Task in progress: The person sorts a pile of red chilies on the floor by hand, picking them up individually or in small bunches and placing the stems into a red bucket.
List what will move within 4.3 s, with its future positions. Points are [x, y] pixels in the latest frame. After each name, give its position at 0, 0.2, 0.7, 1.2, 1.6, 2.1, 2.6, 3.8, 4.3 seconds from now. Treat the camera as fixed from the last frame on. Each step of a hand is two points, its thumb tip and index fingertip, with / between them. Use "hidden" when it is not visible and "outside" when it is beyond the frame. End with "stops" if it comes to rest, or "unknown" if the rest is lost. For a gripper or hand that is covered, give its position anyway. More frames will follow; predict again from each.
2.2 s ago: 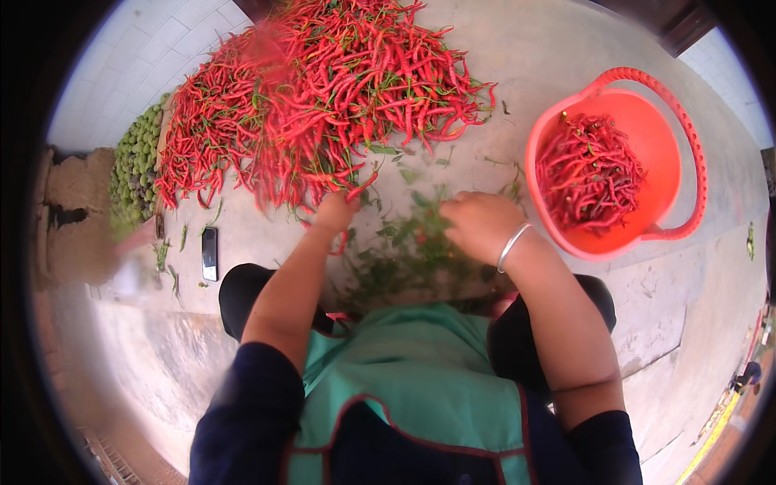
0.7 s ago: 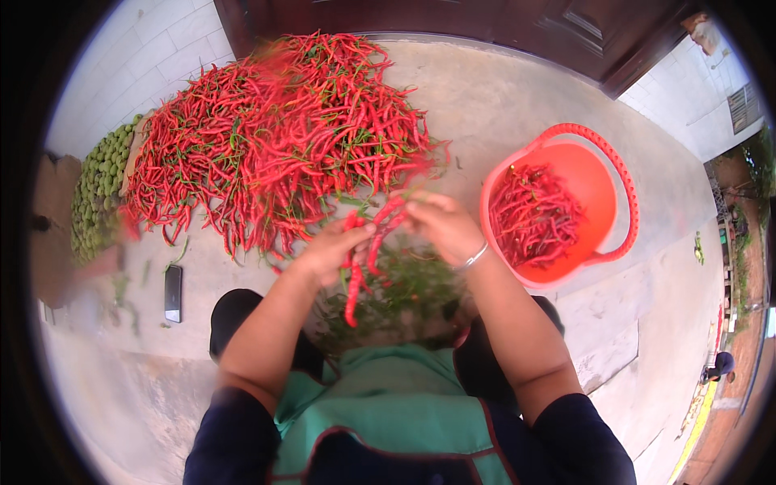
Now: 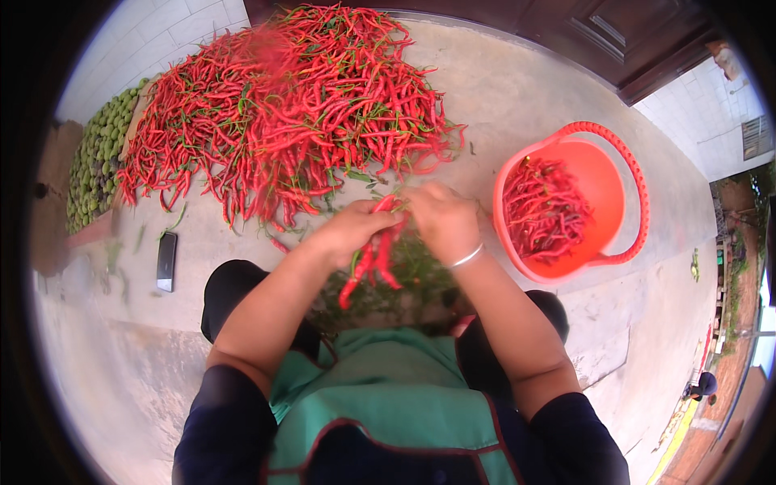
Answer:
bunch of red chilies: [376, 246] [373, 247] [379, 254] [365, 195] [360, 190] [374, 208] [358, 184] hidden hidden
left hand: [400, 218]/[401, 225] [398, 218]/[401, 224] [399, 212]/[404, 221] [351, 166]/[362, 171] [348, 164]/[361, 167] [361, 172]/[373, 178] [332, 156]/[347, 155] [492, 170]/[487, 168] [306, 162]/[282, 170]
right hand: [415, 204]/[414, 191] [422, 199]/[420, 185] [413, 197]/[420, 194] [372, 231]/[379, 208] [380, 223]/[386, 207] [373, 239]/[380, 226] [376, 223]/[379, 207] [517, 229]/[521, 216] [419, 225]/[422, 209]

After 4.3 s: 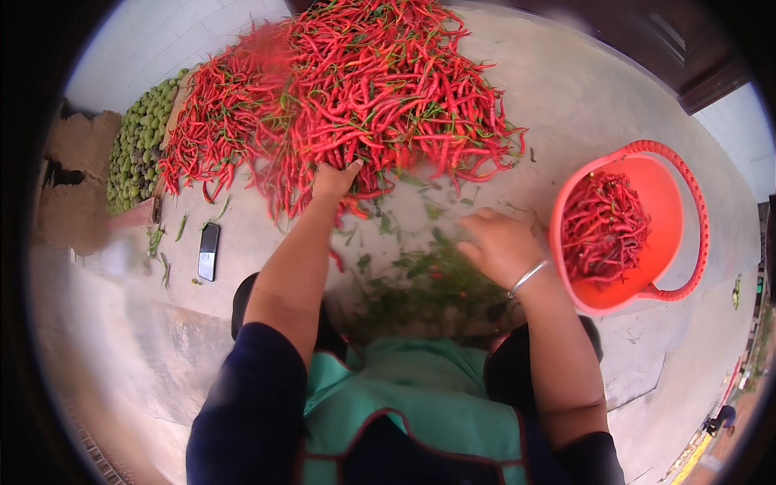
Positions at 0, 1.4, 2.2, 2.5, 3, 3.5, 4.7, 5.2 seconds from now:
bunch of red chilies: hidden hidden [425, 247] [409, 266] [399, 268] [370, 254] [285, 244] [375, 257]
left hand: [352, 161]/[328, 167] [364, 193]/[366, 183] [436, 257]/[438, 241] [415, 280]/[416, 282] [405, 268]/[410, 263] [382, 253]/[384, 254] [295, 234]/[296, 235] [380, 251]/[388, 255]
right hand: [467, 247]/[472, 228] [460, 234]/[463, 218] [435, 227]/[428, 229] [459, 274]/[457, 269] [409, 256]/[410, 250] [405, 252]/[413, 245] [330, 238]/[338, 241] [388, 244]/[387, 246]

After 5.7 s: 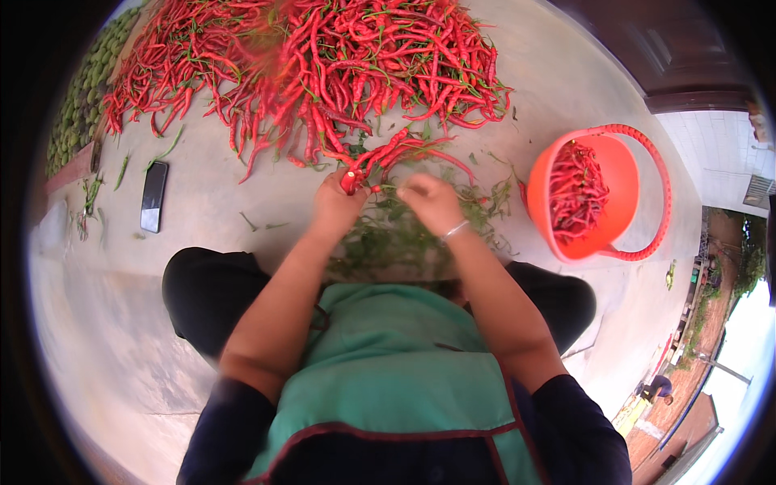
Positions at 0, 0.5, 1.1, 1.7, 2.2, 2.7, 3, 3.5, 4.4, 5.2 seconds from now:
bunch of red chilies: [352, 182] [405, 209] [318, 194] [357, 180] [385, 196] [348, 179] [344, 184] [560, 195] hidden hidden
bunch of red chilies: hidden hidden hidden hidden hidden [399, 155] [399, 155] [399, 155] [408, 159] [359, 190]
left hand: [369, 191]/[364, 183] [416, 225]/[409, 220] [338, 187]/[340, 191] [376, 182]/[372, 181] [393, 204]/[384, 189] [365, 179]/[364, 176] [360, 188]/[357, 186] [576, 175]/[564, 176] [395, 159]/[388, 152] [375, 186]/[374, 186]
right hand: [402, 192]/[406, 189] [419, 203]/[424, 206] [364, 203]/[372, 198] [405, 211]/[407, 208] [403, 205]/[409, 203] [412, 204]/[414, 191] [390, 203]/[393, 199] [562, 217]/[550, 204] [438, 181]/[433, 178] [400, 173]/[393, 165]

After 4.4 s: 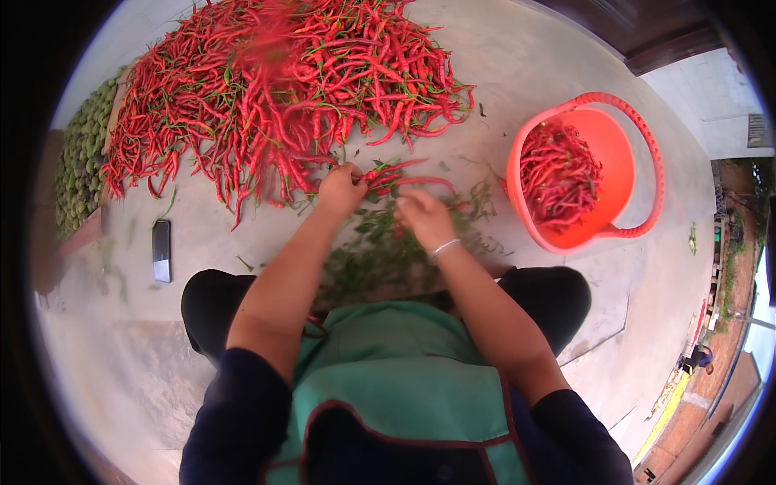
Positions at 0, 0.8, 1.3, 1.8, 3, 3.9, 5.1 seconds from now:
bunch of red chilies: [376, 181] [335, 220] [350, 196] [370, 244] [309, 212] [331, 212] [376, 246]
left hand: [363, 184]/[356, 178] [348, 214]/[348, 213] [363, 183]/[372, 175] [390, 243]/[398, 240] [324, 205]/[321, 205] [343, 213]/[341, 216] [391, 240]/[399, 235]
right hand: [401, 198]/[398, 195] [372, 196]/[364, 189] [374, 190]/[374, 182] [383, 224]/[387, 228] [338, 201]/[338, 192] [400, 211]/[400, 196] [407, 223]/[399, 216]

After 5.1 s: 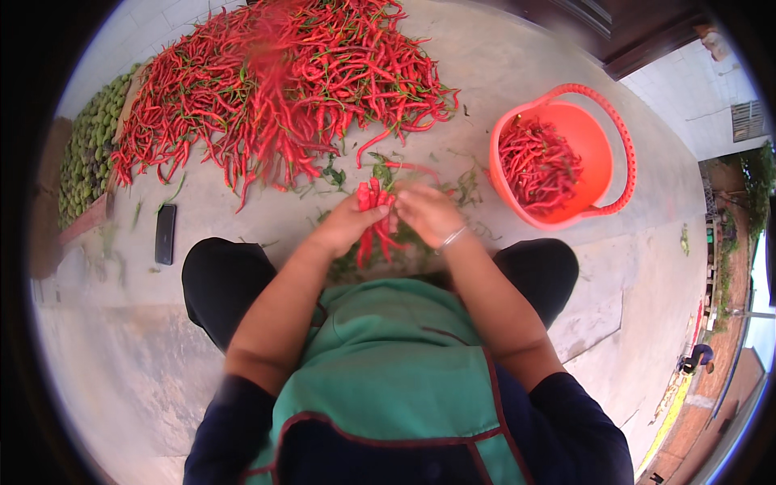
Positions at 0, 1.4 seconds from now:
bunch of red chilies: [373, 216] [376, 181]
left hand: [387, 208]/[394, 206] [391, 181]/[388, 174]
right hand: [401, 194]/[394, 190] [396, 166]/[399, 160]

